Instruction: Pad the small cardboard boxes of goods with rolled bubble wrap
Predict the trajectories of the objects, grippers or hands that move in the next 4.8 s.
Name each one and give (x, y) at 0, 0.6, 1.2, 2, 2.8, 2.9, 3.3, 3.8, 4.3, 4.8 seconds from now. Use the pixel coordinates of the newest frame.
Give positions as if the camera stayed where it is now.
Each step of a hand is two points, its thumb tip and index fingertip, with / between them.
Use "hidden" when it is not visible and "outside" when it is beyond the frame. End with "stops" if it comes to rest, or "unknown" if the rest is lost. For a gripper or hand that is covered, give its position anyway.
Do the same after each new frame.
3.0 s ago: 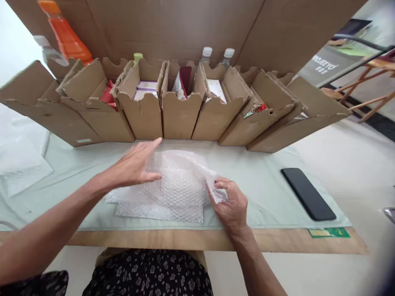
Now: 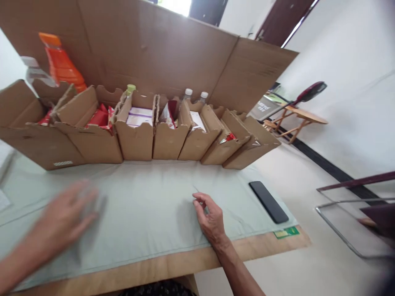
cardboard box with white carton: (252, 145) (252, 145) (256, 170) (238, 190) (241, 192) (242, 190) (239, 190) (226, 184) (203, 166) hidden
right hand: (197, 201)/(193, 197) (266, 152)/(267, 138) (265, 164)/(265, 169) (274, 130)/(273, 135) (238, 127)/(239, 133) (238, 126)/(238, 132) (254, 127)/(242, 134) (278, 188)/(248, 177) (236, 188)/(225, 161) (196, 194)/(188, 158)

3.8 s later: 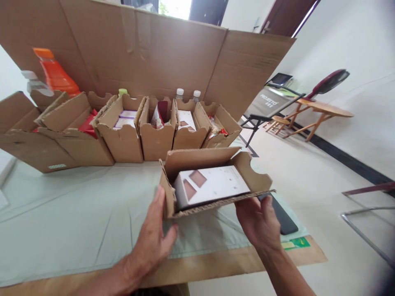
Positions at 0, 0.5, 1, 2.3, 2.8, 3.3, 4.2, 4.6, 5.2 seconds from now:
cardboard box with white carton: (211, 186) (187, 167) hidden hidden (178, 159) stops
bubble wrap strip: hidden hidden hidden hidden outside outside (99, 260) (107, 215) (111, 204)
left hand: (169, 220)/(164, 189) (156, 199)/(150, 175) unknown
right hand: (267, 191)/(237, 178) (199, 190)/(192, 160) (161, 196)/(158, 159) unknown

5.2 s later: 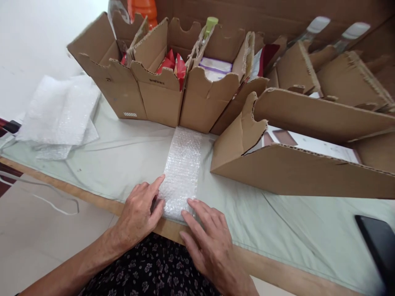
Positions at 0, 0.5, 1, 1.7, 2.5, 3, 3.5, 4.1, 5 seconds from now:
bubble wrap strip: (181, 174) (181, 178) (181, 176) (176, 191) (174, 203) (205, 238) (234, 184) (269, 120) (260, 138)
left hand: (160, 195)/(166, 175) (159, 209)/(171, 203) (162, 205)/(169, 193) (162, 206)/(171, 195) (173, 206)/(171, 178) (194, 253)/(210, 224) (198, 196)/(202, 186) (198, 204)/(208, 202) (225, 191)/(223, 157)
right hand: (189, 227)/(182, 214) (191, 209)/(182, 204) (186, 209)/(177, 202) (188, 209)/(182, 198) (191, 218)/(187, 208) (227, 242)/(229, 237) unknown

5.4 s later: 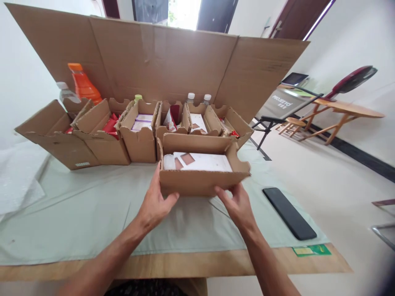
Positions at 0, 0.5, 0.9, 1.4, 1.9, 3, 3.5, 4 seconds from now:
cardboard box with white carton: (201, 167) (151, 167) (219, 194) (228, 204) (275, 181) (261, 141) (259, 145) (256, 138)
bubble wrap strip: (169, 162) (108, 173) (190, 209) (210, 220) (271, 188) hidden hidden hidden
left hand: (177, 192)/(168, 164) (130, 204)/(120, 181) (191, 264)/(174, 211) (190, 224)/(188, 210) (243, 224)/(232, 189) (223, 223)/(234, 209) (225, 222)/(237, 210) (227, 222)/(239, 211)
right hand: (216, 186)/(220, 177) (183, 193)/(187, 171) (272, 195)/(254, 173) unknown

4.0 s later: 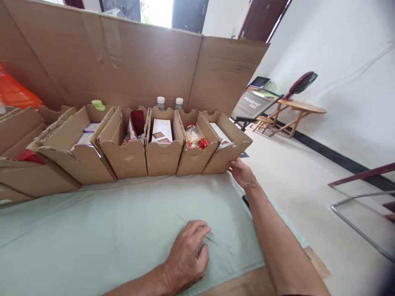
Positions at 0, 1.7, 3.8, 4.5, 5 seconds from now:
cardboard box with white carton: (225, 144) (211, 144) stops
cardboard box with snack bag: (196, 143) outside (125, 174) stops
bubble wrap strip: hidden hidden hidden outside (69, 278)
left hand: (201, 249)/(214, 232) (161, 277)/(164, 219) outside outside outside

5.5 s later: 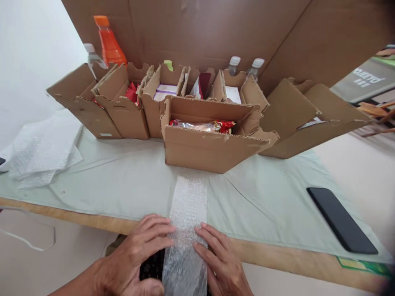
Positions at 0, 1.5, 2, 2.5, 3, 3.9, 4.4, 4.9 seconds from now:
bubble wrap strip: (187, 234) (187, 210) (184, 203) (185, 206) (190, 214) (216, 170) (228, 150) (232, 146)
left hand: outside/(179, 245) (174, 244)/(181, 232) (173, 215)/(176, 204) (173, 205)/(178, 196) (185, 221)/(192, 208) (187, 147)/(194, 126) (184, 159)/(193, 157) (171, 149)/(149, 123)
right hand: (211, 253)/(193, 245) (195, 229)/(188, 228) (196, 228)/(189, 221) (192, 220)/(187, 210) (197, 228)/(190, 216) unknown

